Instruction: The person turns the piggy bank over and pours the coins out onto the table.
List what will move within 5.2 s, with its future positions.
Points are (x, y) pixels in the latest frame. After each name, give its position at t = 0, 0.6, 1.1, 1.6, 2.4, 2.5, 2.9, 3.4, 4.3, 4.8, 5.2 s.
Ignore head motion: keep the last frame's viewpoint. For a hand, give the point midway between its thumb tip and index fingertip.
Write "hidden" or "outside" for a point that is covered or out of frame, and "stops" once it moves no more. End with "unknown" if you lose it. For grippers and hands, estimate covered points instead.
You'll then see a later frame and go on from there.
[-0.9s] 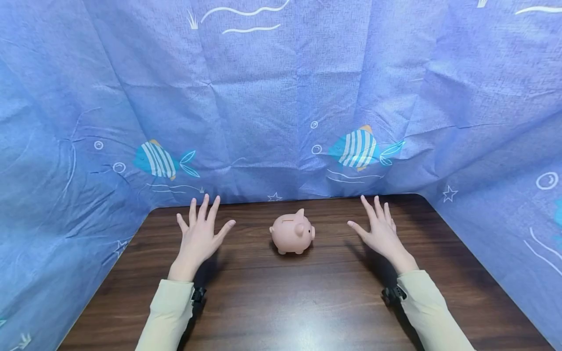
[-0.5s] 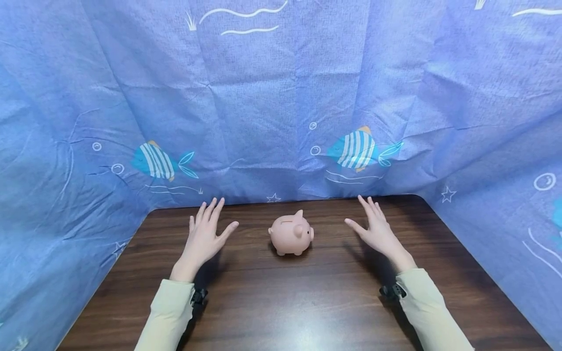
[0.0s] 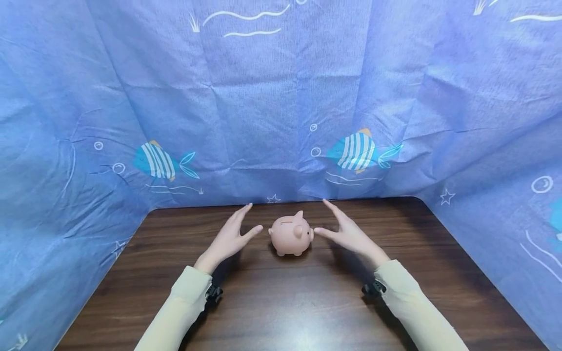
pink piggy bank: (291, 236) (290, 234) (290, 233) (288, 220) (292, 218) (292, 219) (294, 218) (295, 224) (289, 220) (292, 221) (297, 221)
round black piggy bank plug: hidden hidden hidden hidden (282, 235) (283, 234) (288, 228) (293, 227) (286, 222) (291, 222) (293, 220)
left hand: (256, 216) (281, 231) (282, 227) (281, 212) (279, 204) (278, 203) (278, 201) (282, 206) (272, 207) stops
right hand: (321, 215) (299, 229) (296, 226) (295, 214) (306, 207) (307, 208) (307, 205) (304, 213) (308, 217) (300, 226) (303, 225)

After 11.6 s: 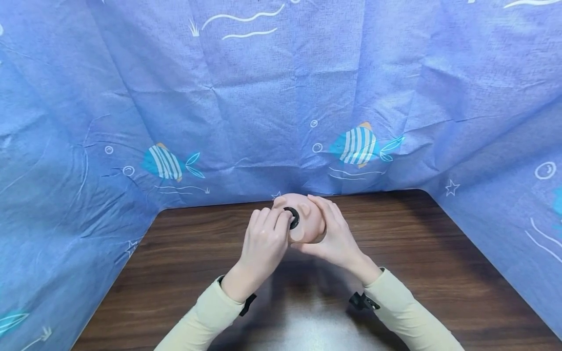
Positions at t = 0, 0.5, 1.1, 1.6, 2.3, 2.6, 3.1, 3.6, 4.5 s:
pink piggy bank: (298, 218) (297, 216) (299, 221) (300, 227) (299, 236) (298, 218) (296, 219) (292, 229) (287, 228)
round black piggy bank plug: (290, 217) (288, 215) (290, 219) (291, 227) (291, 237) (291, 218) (293, 218) (290, 228) (294, 228)
left hand: (289, 216) (288, 214) (290, 217) (287, 228) (289, 246) (287, 223) (286, 221) (285, 232) (286, 232)
right hand: (301, 223) (302, 221) (302, 223) (301, 228) (301, 236) (302, 223) (303, 223) (300, 230) (291, 231)

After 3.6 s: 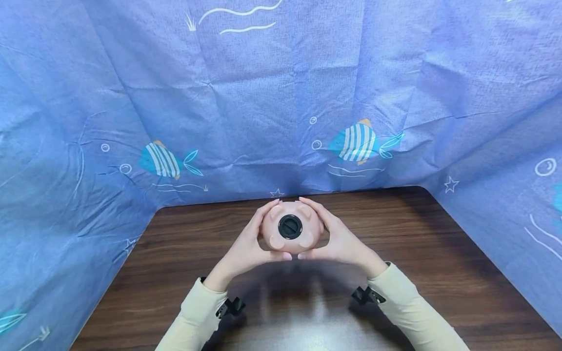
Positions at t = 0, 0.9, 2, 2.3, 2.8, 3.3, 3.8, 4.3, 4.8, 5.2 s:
pink piggy bank: (292, 227) (286, 226) (283, 225) (283, 226) (285, 230) (290, 237) (290, 236) (286, 232) (284, 232) (279, 231)
left hand: (284, 230) (285, 230) (282, 229) (282, 230) (285, 232) (288, 239) (289, 237) (286, 233) (279, 225) (274, 222)
right hand: (300, 229) (291, 229) (291, 226) (290, 229) (293, 232) (296, 239) (296, 239) (292, 232) (289, 235) (282, 234)

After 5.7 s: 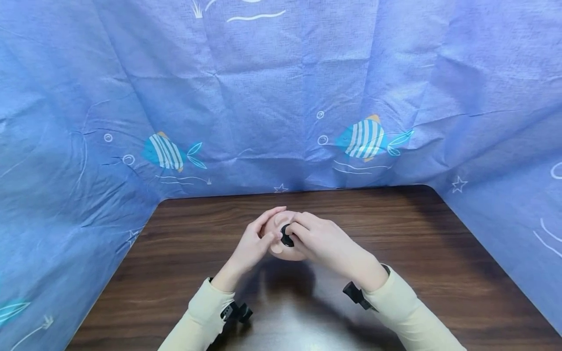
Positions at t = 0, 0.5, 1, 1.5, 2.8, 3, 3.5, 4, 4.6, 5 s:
pink piggy bank: (288, 235) (292, 242) (288, 243) (290, 249) (286, 236) stops

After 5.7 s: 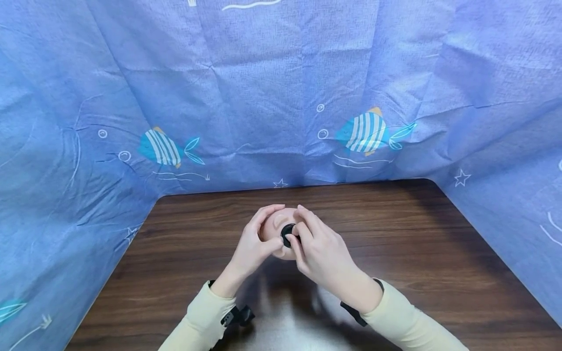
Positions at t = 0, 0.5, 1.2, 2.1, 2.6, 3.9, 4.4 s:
pink piggy bank: (285, 233) (285, 229) (282, 223) (280, 213) (287, 216) (282, 208) (278, 206)
round black piggy bank plug: (292, 235) (291, 231) (286, 226) (284, 219) (293, 225) (287, 214) (282, 211)
left hand: (283, 225) (281, 221) (275, 215) (279, 220) (285, 226) (279, 217) (275, 215)
right hand: (295, 235) (293, 233) (290, 232) (290, 223) (299, 225) (292, 217) (289, 215)

